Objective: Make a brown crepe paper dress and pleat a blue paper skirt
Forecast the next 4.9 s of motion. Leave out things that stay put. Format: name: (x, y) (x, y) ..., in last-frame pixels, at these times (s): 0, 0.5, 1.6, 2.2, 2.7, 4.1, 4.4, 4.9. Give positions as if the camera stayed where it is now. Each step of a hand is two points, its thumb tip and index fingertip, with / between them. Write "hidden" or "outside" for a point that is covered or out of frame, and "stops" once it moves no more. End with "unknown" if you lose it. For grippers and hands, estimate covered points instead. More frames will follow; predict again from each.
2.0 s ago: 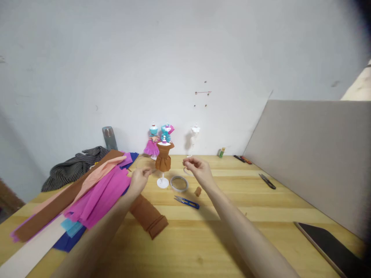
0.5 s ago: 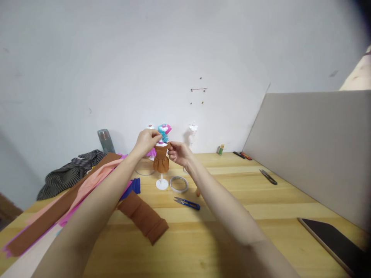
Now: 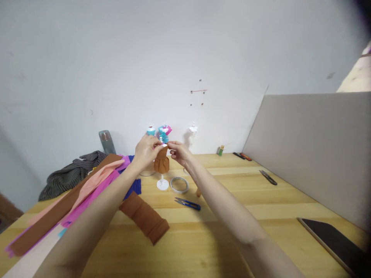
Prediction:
left hand: (162, 145)/(162, 146) (162, 147)/(163, 148) (150, 144)/(157, 142) (155, 145)/(157, 140) (154, 140)/(157, 141) (157, 142)/(157, 144) (159, 147)/(159, 143) (154, 140)/(156, 144)

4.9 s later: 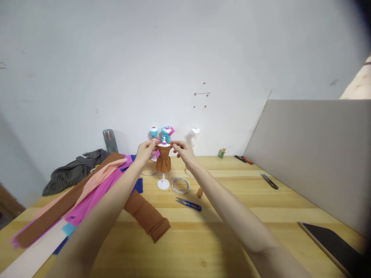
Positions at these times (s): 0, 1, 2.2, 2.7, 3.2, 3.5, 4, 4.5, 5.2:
left hand: (158, 140)/(160, 143) (155, 139)/(161, 142) (145, 165)/(147, 169) (158, 141)/(156, 149) (159, 145)/(156, 149) (158, 146)/(156, 150) (159, 145)/(158, 150) (151, 160)/(153, 167) (167, 211)/(169, 209)
right hand: (173, 145)/(170, 143) (176, 138)/(169, 144) (173, 186)/(172, 187) (168, 140)/(169, 141) (163, 140)/(163, 142) (164, 140)/(164, 142) (176, 141)/(174, 142) (181, 181)/(177, 180) (186, 206)/(185, 205)

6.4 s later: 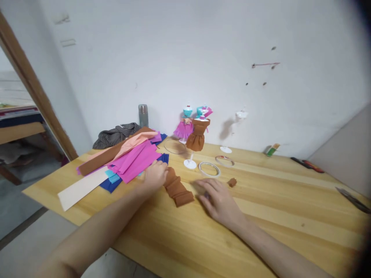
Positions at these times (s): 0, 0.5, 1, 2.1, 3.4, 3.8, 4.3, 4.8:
brown crepe paper strip: (177, 189) (193, 198) (200, 190) (202, 185) (198, 183) stops
blue thread snips: (208, 189) (215, 182) stops
left hand: (167, 171)/(167, 173) (191, 199)/(202, 189) (193, 190)/(188, 189) (195, 189)/(190, 185) (191, 188)/(189, 189) (191, 191)/(190, 181) (191, 191)/(189, 191) (194, 192)/(191, 184)
right hand: (202, 195)/(196, 186) (196, 200)/(195, 183) (204, 188)/(203, 192) (208, 186)/(208, 193) (200, 192)/(199, 187) (203, 191)/(202, 190) (200, 196)/(197, 184) (200, 194)/(198, 188)

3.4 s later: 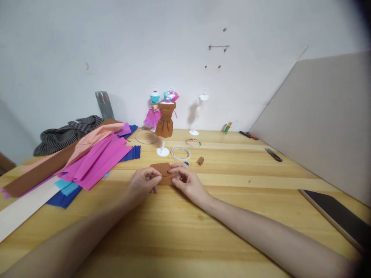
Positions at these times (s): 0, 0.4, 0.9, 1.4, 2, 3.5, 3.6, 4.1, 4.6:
brown crepe paper strip: (163, 173) (164, 171) (164, 171) (166, 173) (163, 172) (173, 187) (174, 195) (157, 207) (155, 205)
dark blue crepe paper sheet: (133, 154) (133, 154) (133, 154) (133, 154) (133, 154) (133, 154) (133, 154) (133, 154) (113, 147)
left hand: (163, 178)/(161, 179) (162, 180)/(161, 170) (162, 180)/(160, 181) (165, 181)/(162, 173) (164, 182)/(161, 173) (163, 185)/(163, 188) (166, 198)/(166, 202) (138, 156)/(133, 155) (124, 135)/(123, 137)
right hand: (171, 179)/(170, 175) (174, 178)/(173, 176) (171, 183)/(168, 172) (171, 181)/(169, 175) (172, 180)/(170, 173) (168, 188)/(161, 176) (168, 187)/(158, 180) (167, 190)/(157, 187) (167, 190)/(158, 189)

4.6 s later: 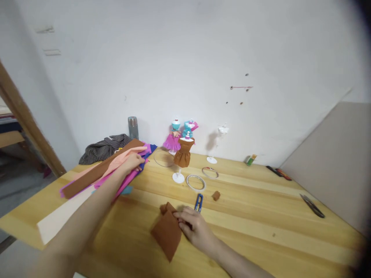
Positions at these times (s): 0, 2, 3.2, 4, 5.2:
brown crepe paper strip: (168, 232) (147, 181) stops
dark blue crepe paper sheet: (138, 168) (161, 244) (174, 220) (184, 205) (185, 214)
left hand: (148, 159)/(146, 160) (135, 173)/(135, 170) (167, 176)/(171, 171) (166, 189)/(164, 184) (196, 205)/(196, 203)
right hand: (181, 222)/(172, 218) (179, 253)/(162, 235) (212, 218)/(205, 214) (225, 210)/(209, 192) (208, 190)/(198, 175)

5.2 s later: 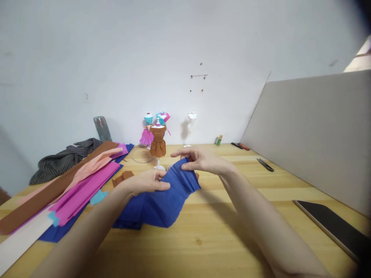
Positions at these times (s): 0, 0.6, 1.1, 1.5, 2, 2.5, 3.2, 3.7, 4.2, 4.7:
left hand: (172, 187)/(173, 187) (173, 182)/(176, 181) (166, 166)/(168, 164) (164, 164)/(167, 161) (162, 159)/(165, 160) (159, 155)/(161, 155) (162, 161)/(162, 155) (157, 153)/(159, 155) (161, 159)/(160, 151) (158, 160)/(158, 157)
right hand: (181, 169)/(171, 158) (173, 171)/(161, 158) (173, 163)/(165, 156) (173, 165)/(164, 159) (173, 163)/(164, 161) (172, 162)/(164, 158) (172, 162)/(165, 157) (173, 161)/(168, 157) (171, 158)/(172, 163) (172, 163)/(166, 158)

